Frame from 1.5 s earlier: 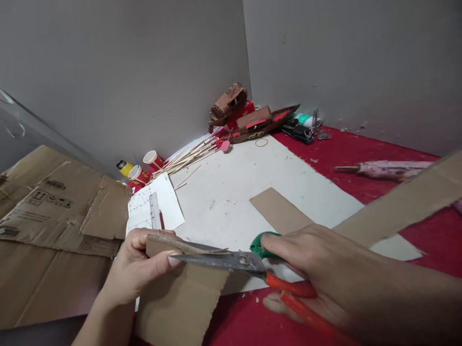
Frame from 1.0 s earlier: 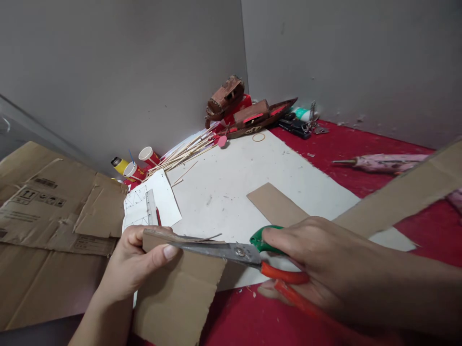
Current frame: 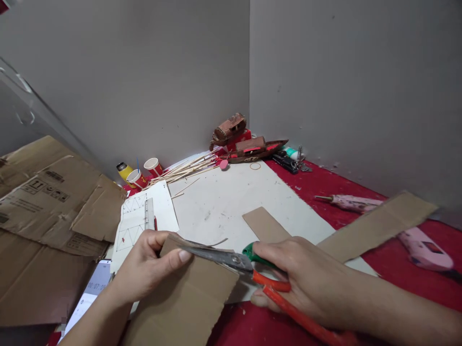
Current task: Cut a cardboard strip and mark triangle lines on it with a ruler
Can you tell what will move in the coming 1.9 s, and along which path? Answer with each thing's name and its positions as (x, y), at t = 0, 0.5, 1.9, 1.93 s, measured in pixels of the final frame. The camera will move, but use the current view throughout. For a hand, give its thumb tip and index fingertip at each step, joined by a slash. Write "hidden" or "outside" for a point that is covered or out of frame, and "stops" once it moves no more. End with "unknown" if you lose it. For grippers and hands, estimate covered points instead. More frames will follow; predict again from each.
rectangular cardboard piece: (184, 300) (188, 304) (199, 296) (199, 296)
left hand: (193, 252)/(191, 262) (192, 249)/(190, 265) (197, 253)/(200, 259) (197, 252)/(200, 259)
right hand: (252, 293)/(272, 279) (252, 299)/(271, 283) (262, 283)/(273, 283) (261, 282)/(273, 283)

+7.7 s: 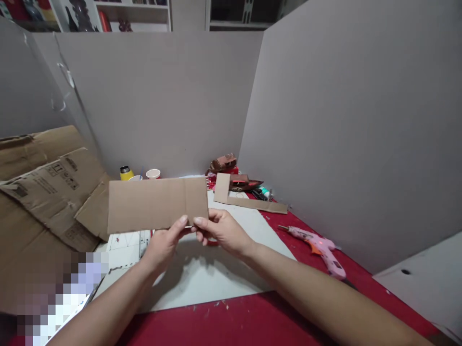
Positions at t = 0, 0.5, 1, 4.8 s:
rectangular cardboard piece: (159, 204) (142, 193) (165, 166) hidden
scissors with green and orange handles: hidden (201, 223) (220, 210) (258, 208)
left hand: (190, 216)/(198, 228) (181, 203)/(187, 211) (201, 178)/(198, 190) unknown
right hand: (193, 219)/(195, 231) (213, 236)/(211, 231) (207, 206)/(207, 205) (250, 210)/(246, 220)

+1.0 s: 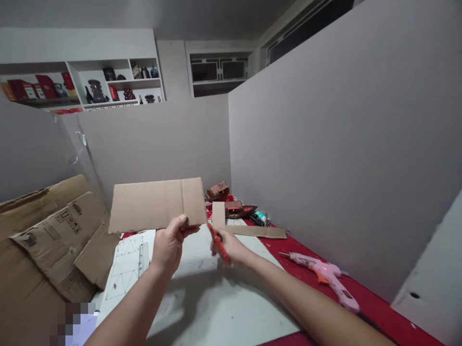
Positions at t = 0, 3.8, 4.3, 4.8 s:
rectangular cardboard piece: (158, 205) hidden hidden (192, 202)
scissors with green and orange handles: (217, 241) (247, 237) (248, 235) (251, 232)
right hand: (204, 239)/(205, 237) (238, 239)/(240, 251) (236, 241)/(245, 252) (240, 233)/(246, 246)

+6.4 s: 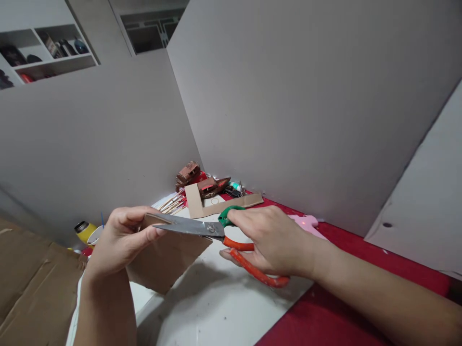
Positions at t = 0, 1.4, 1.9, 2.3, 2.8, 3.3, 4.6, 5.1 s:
rectangular cardboard piece: (167, 258) (177, 227) (186, 236) (209, 268) (213, 284) (212, 310) stops
scissors with green and orange handles: (222, 231) (227, 242) (225, 225) (224, 223) (220, 218) (224, 209) (228, 203) (228, 203)
red pencil: (126, 311) (126, 311) (126, 311) (126, 311) (126, 311) (126, 311) (126, 311) (141, 333)
left hand: (167, 228)/(171, 223) (143, 187)/(144, 195) (163, 189)/(166, 193) (178, 222)/(177, 220) (238, 326)/(213, 272) outside/(216, 283) outside/(219, 302) outside/(225, 306)
right hand: (222, 249)/(236, 236) (226, 243)/(230, 239) (227, 231)/(235, 230) (227, 227)/(235, 225) (223, 222)/(231, 219) (228, 217)/(237, 213) (188, 247)/(179, 243) (136, 323)/(142, 327)

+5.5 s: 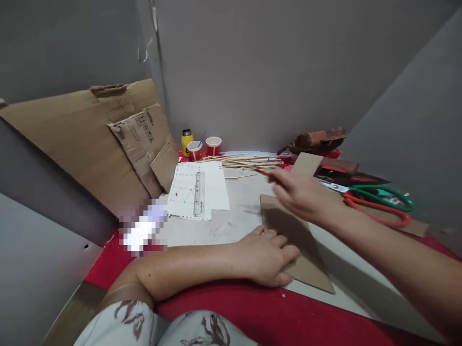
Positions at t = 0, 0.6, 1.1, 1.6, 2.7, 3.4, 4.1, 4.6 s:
red pencil: (245, 216) (308, 220) (306, 229) (372, 216) (451, 215) (375, 229) (440, 209) outside
clear plastic ruler: (199, 193) (199, 193) (200, 188) (276, 193) (367, 204) (333, 220) (337, 196) (349, 202)
left hand: (292, 279)/(294, 257) (258, 222)/(257, 210) (204, 184)/(200, 178) (277, 200)/(273, 183) (311, 207)/(289, 210) (321, 182)/(308, 183) (282, 175)/(280, 175) (282, 187)/(283, 193)

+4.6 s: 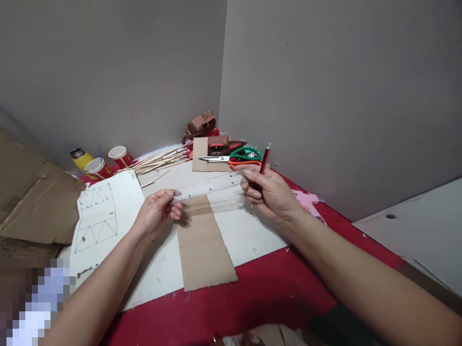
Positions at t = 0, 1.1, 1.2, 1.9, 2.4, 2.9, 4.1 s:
red pencil: (263, 165) (258, 172) (249, 179) (246, 190) (250, 190) stops
clear plastic ruler: (213, 187) (216, 194) (203, 188) (211, 181) (212, 186) (213, 190) (212, 194)
left hand: (176, 191)/(180, 195) (202, 221)/(193, 224) (198, 216)/(189, 219) (212, 224)/(200, 223) (221, 236)/(208, 234) (225, 242)/(214, 240) (232, 247)/(217, 245)
right hand: (240, 172)/(236, 170) (234, 179)/(231, 179) (224, 189)/(219, 183) (218, 202)/(213, 202) (219, 208)/(217, 208) (220, 209)/(221, 208) (221, 210)/(221, 211)

